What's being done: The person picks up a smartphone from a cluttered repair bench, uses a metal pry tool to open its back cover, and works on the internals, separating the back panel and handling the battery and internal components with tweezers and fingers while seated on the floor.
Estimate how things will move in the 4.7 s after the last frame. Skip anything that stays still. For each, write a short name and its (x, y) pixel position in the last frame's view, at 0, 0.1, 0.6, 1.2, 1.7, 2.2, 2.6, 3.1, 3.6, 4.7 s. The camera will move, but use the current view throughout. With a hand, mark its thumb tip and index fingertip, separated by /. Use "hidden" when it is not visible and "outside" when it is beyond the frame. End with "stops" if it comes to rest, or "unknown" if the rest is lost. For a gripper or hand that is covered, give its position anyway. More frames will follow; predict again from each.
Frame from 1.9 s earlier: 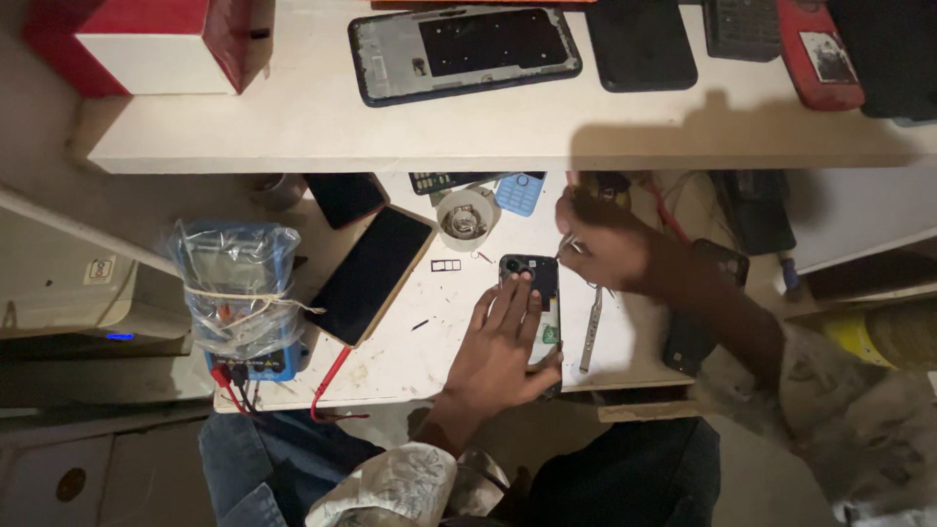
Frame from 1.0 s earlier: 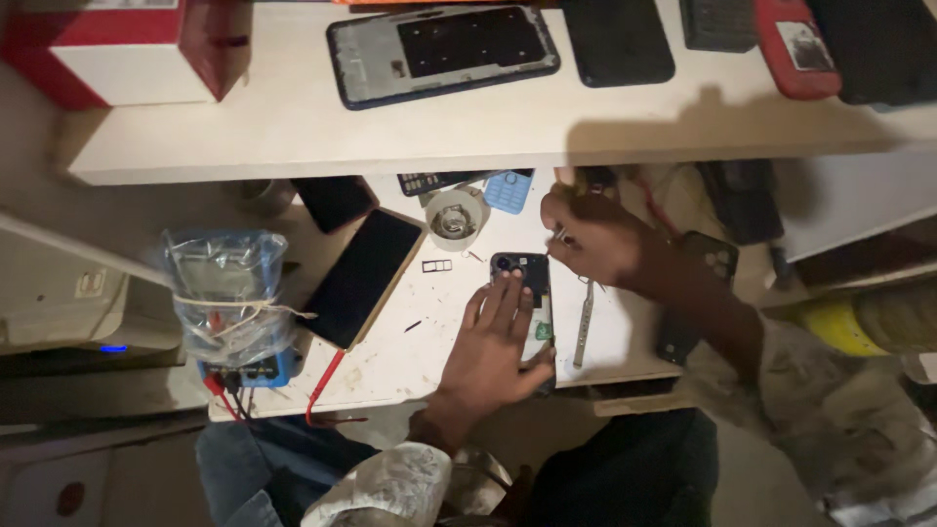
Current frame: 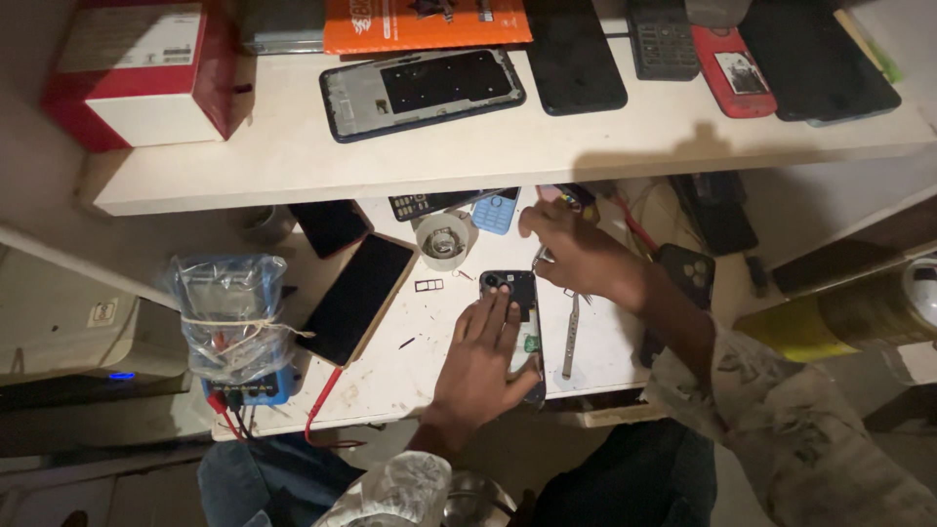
right hand: (541, 258)/(532, 235) (538, 251)/(539, 238) (533, 239)/(538, 236) (530, 253)/(529, 241) (536, 251)/(525, 237) (534, 255)/(533, 235) (535, 249)/(540, 237) (534, 254)/(529, 219) (531, 237)/(532, 230) (530, 248)/(539, 236)

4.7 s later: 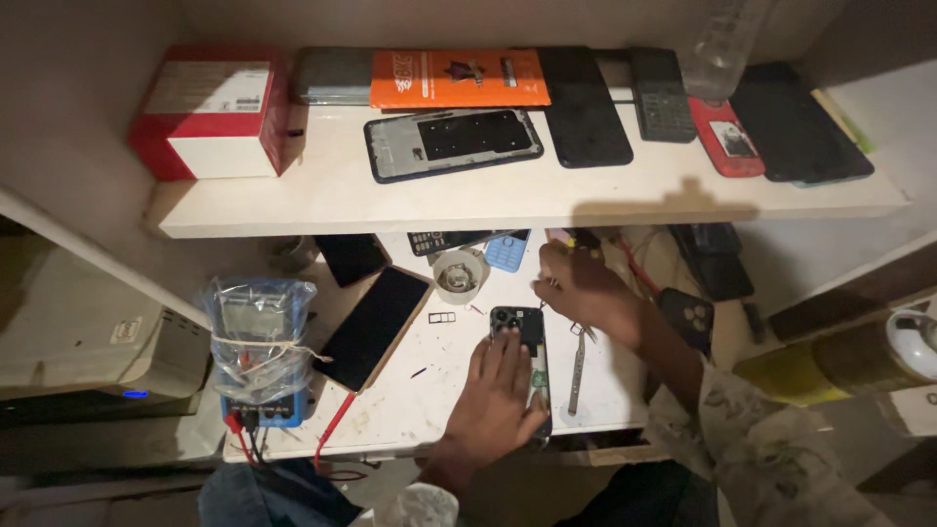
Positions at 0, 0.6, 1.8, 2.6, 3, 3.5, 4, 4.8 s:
yellow-handled screwdriver: (553, 268) (552, 268) hidden (619, 310) stops
silver metal tweezers: hidden hidden (563, 293) (556, 371) (549, 370) (549, 372) (547, 370) (541, 375)
left hand: (541, 401)/(520, 348) (540, 410)/(522, 359) (540, 418)/(521, 367) (540, 422)/(524, 368) (537, 417)/(522, 361) (537, 416)/(522, 358) (532, 410)/(521, 358) (517, 350)/(507, 315)
right hand: (537, 287)/(546, 275) (540, 296)/(539, 288) (572, 309)/(568, 294) (558, 386)/(563, 370) (549, 388)/(564, 358) (548, 385)/(561, 365) (546, 384)/(554, 385) (540, 386)/(555, 373)

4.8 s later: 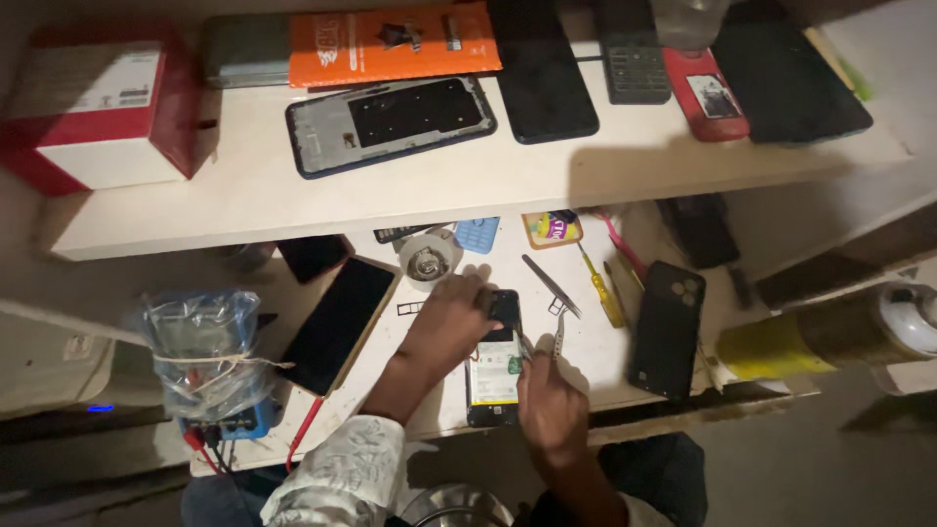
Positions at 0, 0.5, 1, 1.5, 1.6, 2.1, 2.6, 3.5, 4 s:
opened black smartphone with exposed battery: (493, 357) (494, 357) (507, 354) stops
silver metal tweezers: (526, 353) (525, 348) (553, 357) (546, 291) (542, 287) (531, 279) (514, 269) stops
right hand: (525, 364)/(540, 350) (527, 366)/(535, 366) (547, 355)/(554, 345) (537, 294)/(530, 283) (538, 288)/(531, 278) (529, 284)/(527, 280) (508, 270)/(512, 266) (512, 265)/(511, 244) (508, 260)/(503, 244)

